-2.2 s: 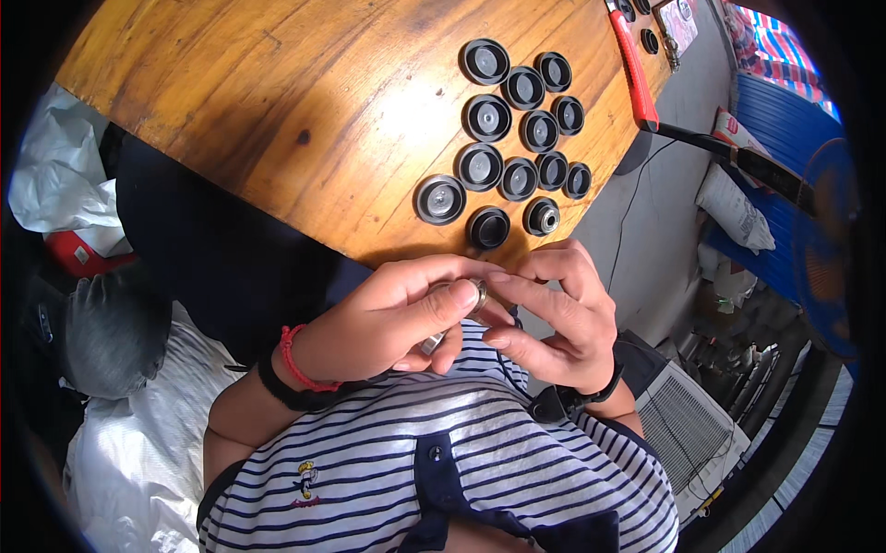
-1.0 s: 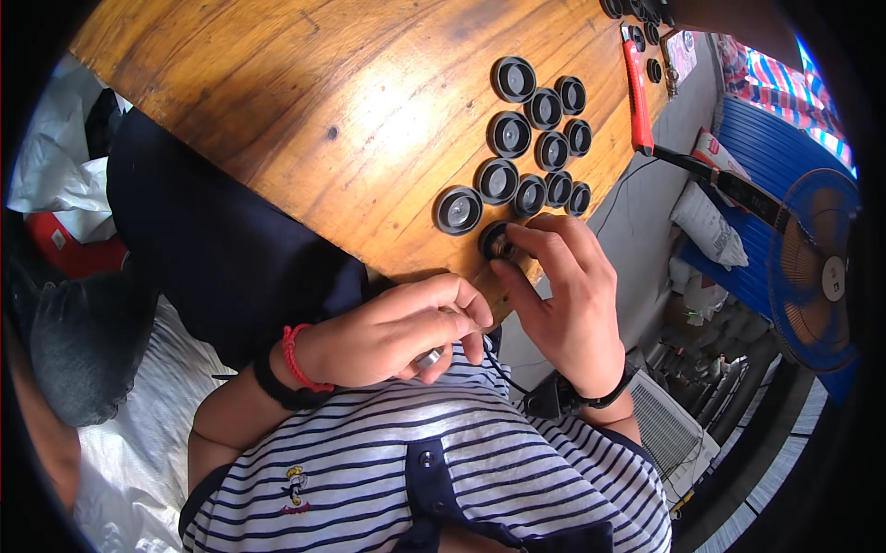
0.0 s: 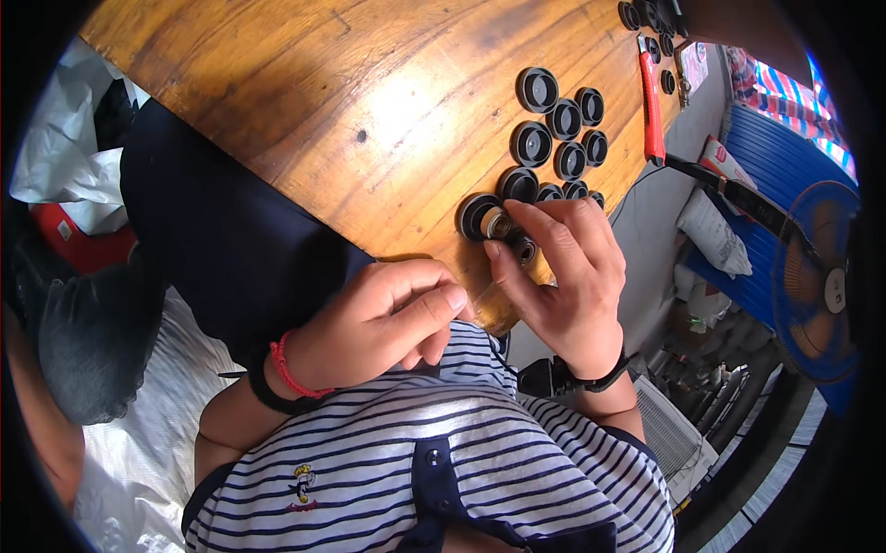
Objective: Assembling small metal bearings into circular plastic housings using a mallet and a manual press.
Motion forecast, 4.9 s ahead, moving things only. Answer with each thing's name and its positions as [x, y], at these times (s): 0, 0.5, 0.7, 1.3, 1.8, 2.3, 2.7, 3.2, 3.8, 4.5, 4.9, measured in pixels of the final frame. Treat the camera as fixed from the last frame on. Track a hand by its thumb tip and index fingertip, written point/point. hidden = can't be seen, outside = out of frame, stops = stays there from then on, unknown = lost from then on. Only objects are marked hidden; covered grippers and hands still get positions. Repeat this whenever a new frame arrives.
small metal bearing: hidden hidden hidden [516, 297] [531, 195] stops
small metal bearing: hidden hidden hidden hidden hidden hidden [500, 305] [590, 233] [551, 210] stops
small metal bearing: hidden hidden hidden hidden hidden hidden hidden hidden hidden [501, 308] [608, 242]
small metal bearing: [421, 348] [408, 340] [423, 342] hidden hidden hidden [453, 327] hidden hidden [467, 326] [476, 326]
left hand: [457, 290]/[460, 322] [433, 243]/[460, 323] [428, 238]/[480, 302] [508, 291]/[504, 318] [519, 309]/[528, 301] [506, 284]/[524, 297] [486, 255]/[526, 256] [521, 319]/[545, 297] [514, 321]/[542, 313] [491, 253]/[543, 273] [519, 258]/[551, 274]
right hand: [496, 247]/[515, 206] [491, 250]/[500, 206] [475, 327]/[489, 281] [507, 314]/[517, 274] [529, 218]/[537, 174] [518, 219]/[523, 172] [498, 323]/[509, 284] [562, 255]/[590, 223] [534, 235]/[556, 200] [502, 331]/[513, 291] [583, 261]/[604, 232]

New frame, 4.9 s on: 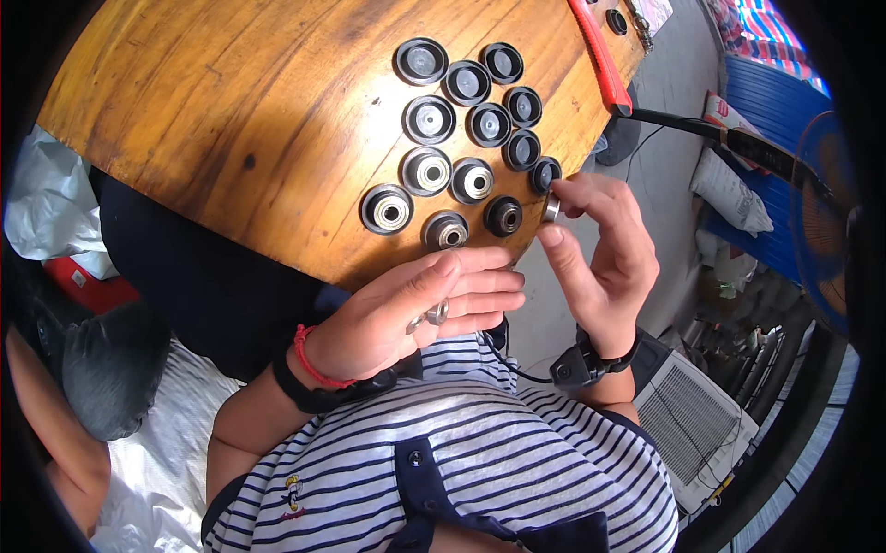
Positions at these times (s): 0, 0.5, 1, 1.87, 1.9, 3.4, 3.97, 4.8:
small metal bearing: [552, 207] [527, 150] stops
small metal bearing: [438, 314] [440, 310] [442, 306] [550, 176] stops
small metal bearing: [414, 322] [417, 319] [419, 315] hidden hidden [496, 124] [479, 129] [491, 129]
left hand: [439, 244]/[504, 256] [463, 270]/[514, 268] [428, 221]/[513, 253] unknown
right hand: [530, 236]/[542, 197] [528, 170]/[537, 138] [492, 286]/[512, 233] [545, 196]/[562, 170] [545, 196]/[561, 170] [501, 149]/[512, 112] [481, 158]/[491, 119] [392, 169]/[397, 173]

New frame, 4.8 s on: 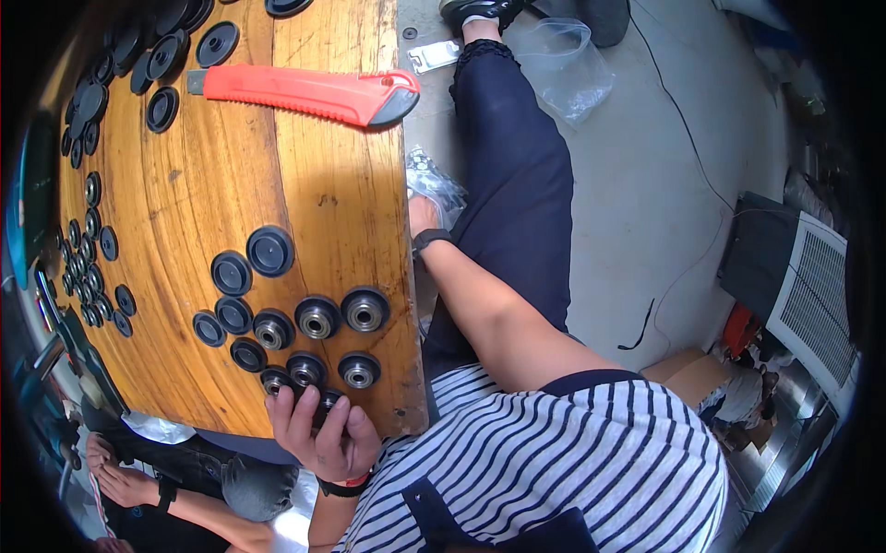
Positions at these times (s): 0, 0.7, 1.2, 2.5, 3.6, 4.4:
small metal bearing: hidden hidden hidden [342, 421] [274, 243] [244, 276]
small metal bearing: hidden hidden hidden hidden [326, 404] [303, 379]
left hand: [348, 410]/[338, 400] [360, 409]/[351, 408] [356, 389]/[348, 391] [353, 414]/[387, 399] [328, 405]/[350, 344] [333, 407]/[357, 338]
right hand: [399, 210]/[409, 206] [413, 224]/[413, 222] [402, 198]/[404, 196] [382, 432]/[345, 423] [309, 242]/[282, 214] [333, 375]/[282, 358]

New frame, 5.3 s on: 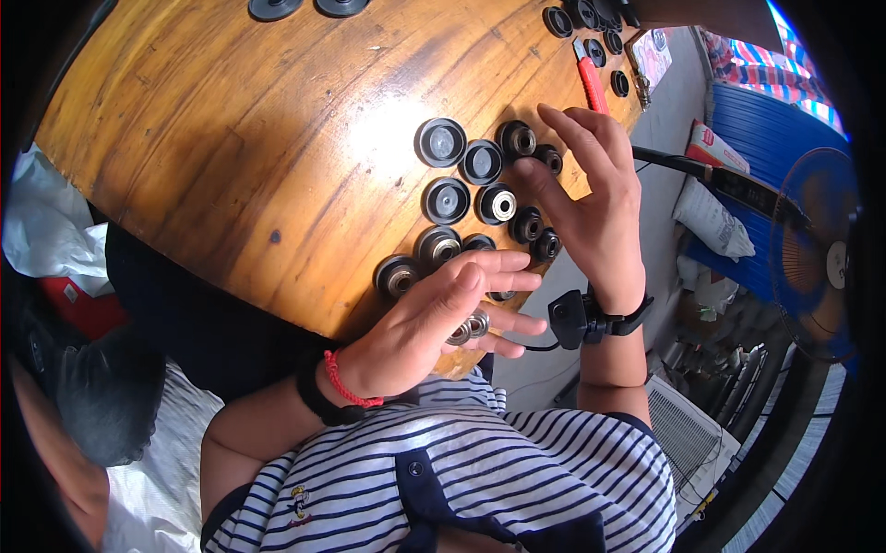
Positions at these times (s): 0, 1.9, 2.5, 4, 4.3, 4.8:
small metal bearing: [475, 324] [453, 201] stops
small metal bearing: [457, 333] [462, 339] [495, 156] stops
left hand: [465, 259]/[521, 259] [455, 238]/[526, 272] [478, 274]/[529, 286] [381, 298]/[366, 282] [379, 319]/[362, 309] [401, 313]/[383, 301]
right hand: [530, 175]/[546, 126] [479, 349]/[470, 327] [499, 183]/[511, 144] [365, 200]/[363, 201] [342, 166]/[337, 167] [391, 160]/[379, 155]

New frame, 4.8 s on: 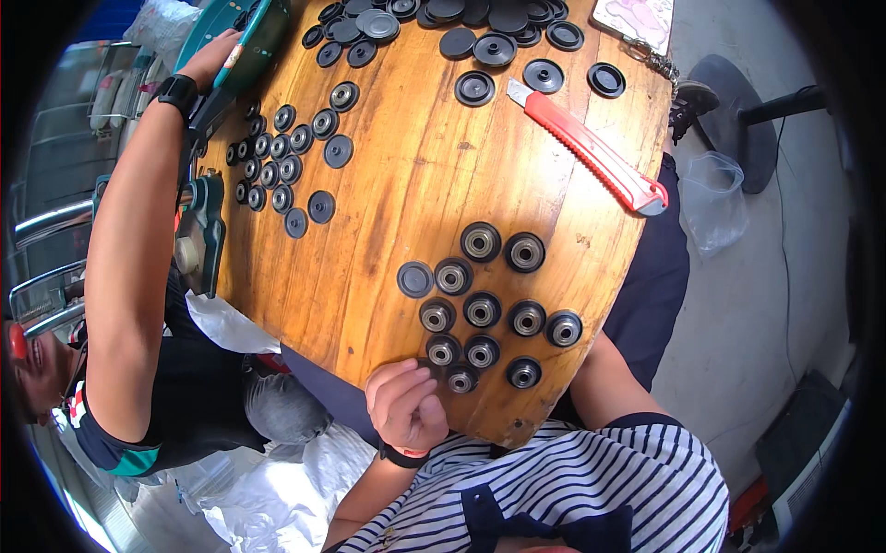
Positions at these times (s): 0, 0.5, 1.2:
small metal bearing: hidden [671, 224] [494, 278]
left hand: [435, 391]/[428, 382] [447, 365]/[441, 357] [453, 368]/[436, 348]
right hand: [516, 232]/[507, 229] [677, 228]/[676, 213] [496, 294]/[497, 261]

